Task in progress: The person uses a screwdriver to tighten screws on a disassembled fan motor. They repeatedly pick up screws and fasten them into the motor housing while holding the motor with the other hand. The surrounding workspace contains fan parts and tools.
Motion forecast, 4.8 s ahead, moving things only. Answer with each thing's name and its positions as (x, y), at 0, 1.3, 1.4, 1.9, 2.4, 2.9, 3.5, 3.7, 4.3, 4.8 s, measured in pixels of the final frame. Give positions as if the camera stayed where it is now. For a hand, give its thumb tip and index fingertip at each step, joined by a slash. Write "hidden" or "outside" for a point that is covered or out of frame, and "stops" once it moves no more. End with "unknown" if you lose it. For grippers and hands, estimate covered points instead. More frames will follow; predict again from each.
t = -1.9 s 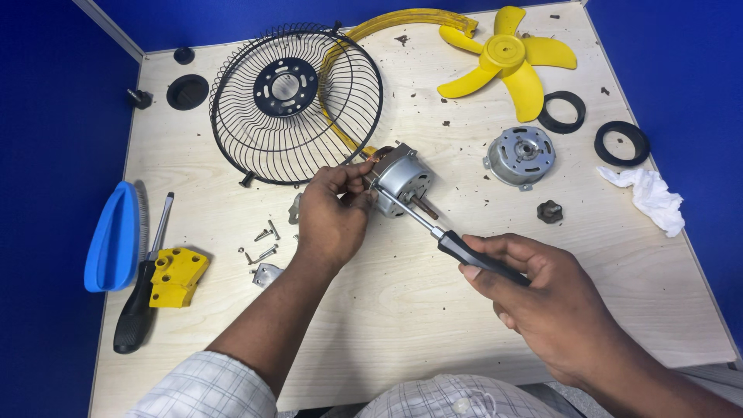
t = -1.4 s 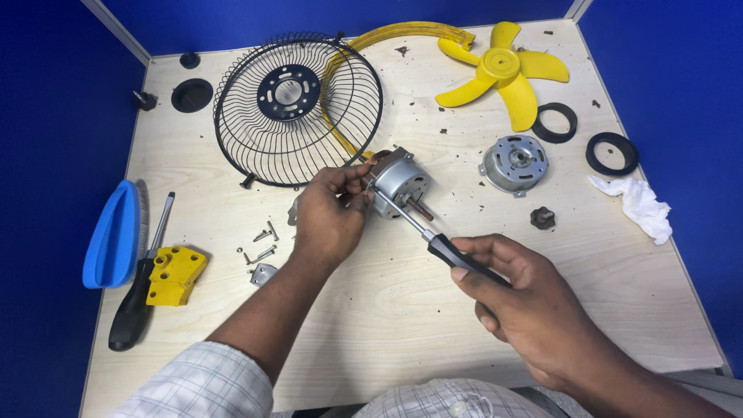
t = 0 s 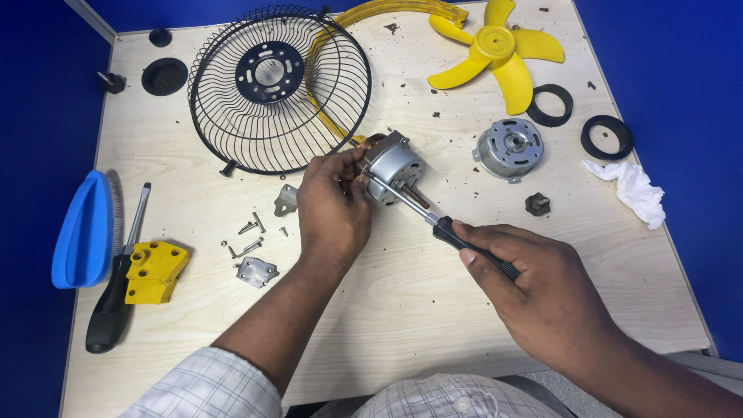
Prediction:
black-handled Phillips screwdriver: (442, 229) (437, 152) (437, 153) (428, 170) (423, 199) (297, 226) (233, 217) (233, 221) (237, 222) (252, 201)
fan motor with shaft and copper windings: (392, 168) (387, 167) (385, 173) (383, 181) (381, 185) (356, 190) stops
left hand: (361, 180)/(362, 155) (391, 194)/(348, 152) (391, 194)/(356, 150) (389, 217)/(345, 158) (363, 232)/(332, 195) (253, 255)/(235, 239) (231, 250)/(232, 250) (240, 254)/(234, 247) (247, 254)/(237, 241) (234, 223)/(241, 223)
right hand: (459, 258)/(456, 235) (417, 191)/(427, 185) (416, 197)/(430, 190) (410, 214)/(423, 205) (409, 232)/(432, 226) (301, 255)/(321, 247) (244, 243)/(249, 226) (246, 244)/(250, 225) (258, 244)/(256, 225) (252, 237)/(258, 217)

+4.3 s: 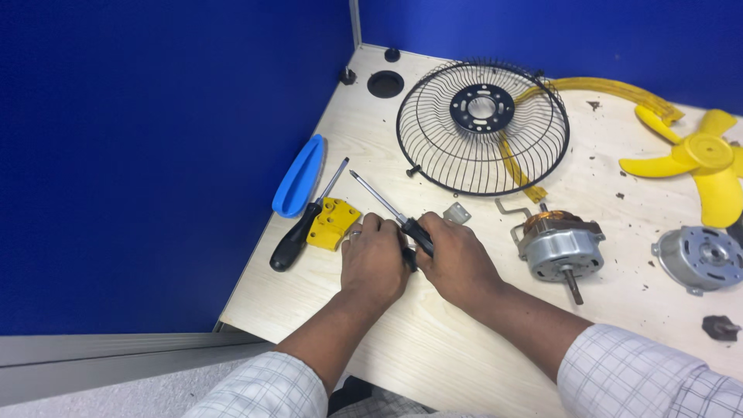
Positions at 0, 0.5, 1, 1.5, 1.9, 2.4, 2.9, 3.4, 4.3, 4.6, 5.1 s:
black-handled Phillips screwdriver: (407, 225) (443, 214) (587, 219) (575, 227) (564, 221) (560, 212) (552, 210) (540, 221) (554, 219) stops
fan motor with shaft and copper windings: (560, 246) (560, 246) (560, 246) (552, 248) (549, 250) (552, 247) (540, 246) (531, 250) (539, 248) (539, 250) (528, 246)
small metal nut: (388, 240) (388, 240) (388, 240) (388, 240) (388, 240) (388, 240) (388, 240) (388, 240) (388, 240) (388, 240) (422, 239)
left hand: (403, 256)/(395, 240) (416, 227)/(418, 228) (502, 236)/(496, 218) (535, 240)/(528, 216) (530, 238)/(527, 221) (528, 248)/(522, 224) (394, 246)/(390, 244) (381, 248)/(378, 243) (483, 242)/(482, 244) (462, 245)/(462, 244) (388, 271)/(376, 255)
right hand: (419, 251)/(424, 234) (433, 246)/(441, 229) (554, 259)/(570, 246) (564, 260)/(582, 246) (548, 247)/(566, 231) (543, 241)/(575, 223) (535, 247)/(561, 224) (527, 262)/(543, 237) (535, 261)/(545, 240) (533, 258)/(544, 239) (529, 257)/(539, 237)

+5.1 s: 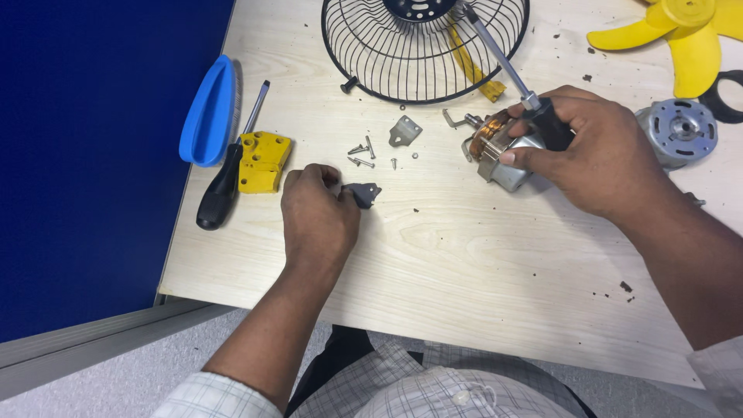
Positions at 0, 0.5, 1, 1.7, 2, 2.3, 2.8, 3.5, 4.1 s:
black-handled Phillips screwdriver: (535, 110) (532, 117) (526, 119) (528, 126) (532, 127) (532, 126) (554, 119) (594, 209) (609, 242)
fan motor with shaft and copper windings: (504, 151) (506, 154) (511, 155) (519, 155) (516, 154) (517, 155) (524, 151) (534, 142) (544, 138)
small metal nut: (434, 158) (481, 154) (528, 150) (553, 142) (551, 141) hidden hidden hidden hidden
left hand: (347, 195)/(333, 179) (341, 184)/(338, 182) (473, 142)/(470, 140) (484, 142)/(487, 138) (486, 149)/(487, 138) (493, 157)/(487, 134) (506, 166)/(489, 131) (504, 146)/(495, 128) (513, 141)/(503, 123)
right hand: (505, 163)/(518, 139) (503, 165)/(515, 142) (503, 172)/(515, 142) (509, 169)/(509, 146) (510, 167)/(513, 146) (508, 165)/(514, 142) (525, 157)/(521, 132) (588, 256)/(595, 221) (617, 300)/(622, 245)

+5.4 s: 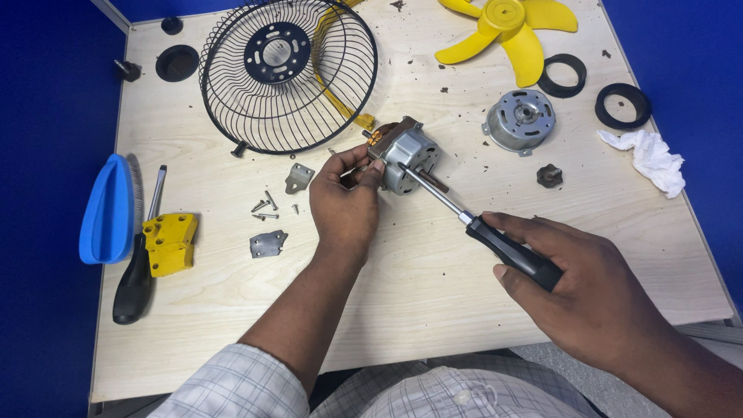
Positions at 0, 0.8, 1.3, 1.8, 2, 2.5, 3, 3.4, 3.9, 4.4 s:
black-handled Phillips screwdriver: (475, 226) (476, 226) (467, 226) (467, 224) (464, 223) (462, 230) (465, 212) (467, 219) (470, 221) (471, 215)
right hand: (500, 277)/(492, 227) (503, 276)/(491, 227) (491, 271)/(482, 225) (490, 269)/(485, 230) (510, 253)/(501, 236) (506, 233)/(495, 246) (539, 247)/(515, 230) (517, 233)/(518, 241) (529, 246)/(522, 240) (524, 219)/(505, 235)

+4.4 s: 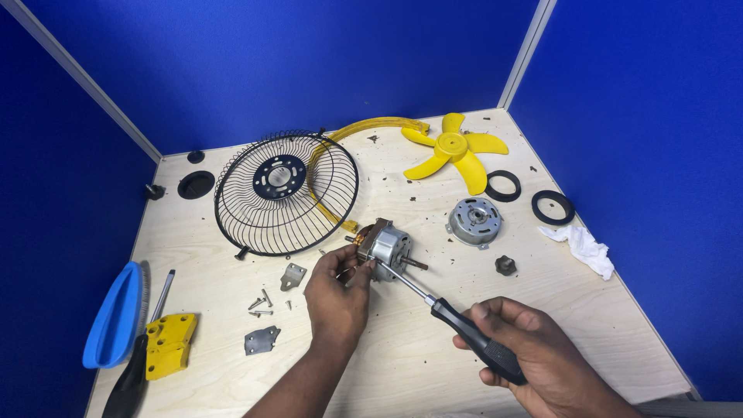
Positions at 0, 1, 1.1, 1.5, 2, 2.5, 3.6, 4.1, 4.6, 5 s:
right hand: (481, 308)/(470, 324) (479, 344)/(495, 328) (468, 324)/(486, 327) (488, 329)/(475, 308) (478, 309)/(460, 331) (474, 328)/(475, 349) (475, 325)/(482, 344) (480, 332)/(489, 339) (474, 338)/(500, 327) (494, 343)/(511, 312)

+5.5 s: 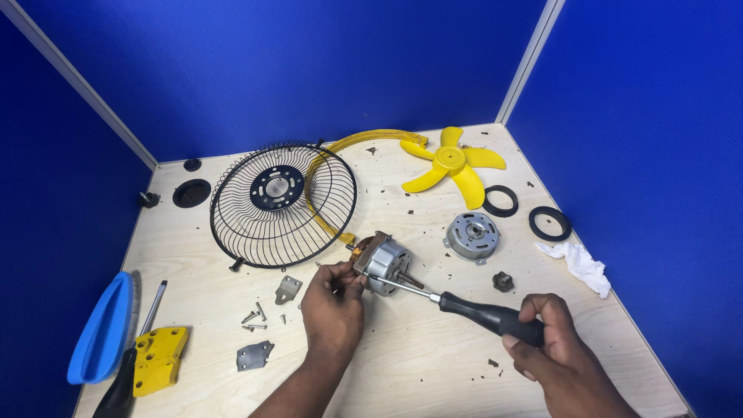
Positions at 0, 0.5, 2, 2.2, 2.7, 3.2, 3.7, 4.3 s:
black-handled Phillips screwdriver: (446, 302) (445, 302) (426, 356) (437, 333) (445, 320) stops
right hand: (499, 337)/(514, 314) (511, 338)/(523, 314) (446, 373)/(440, 349) (450, 353)/(451, 334) (449, 339)/(449, 329) (446, 335)/(444, 322) (448, 336)/(448, 323) (455, 338)/(455, 324)

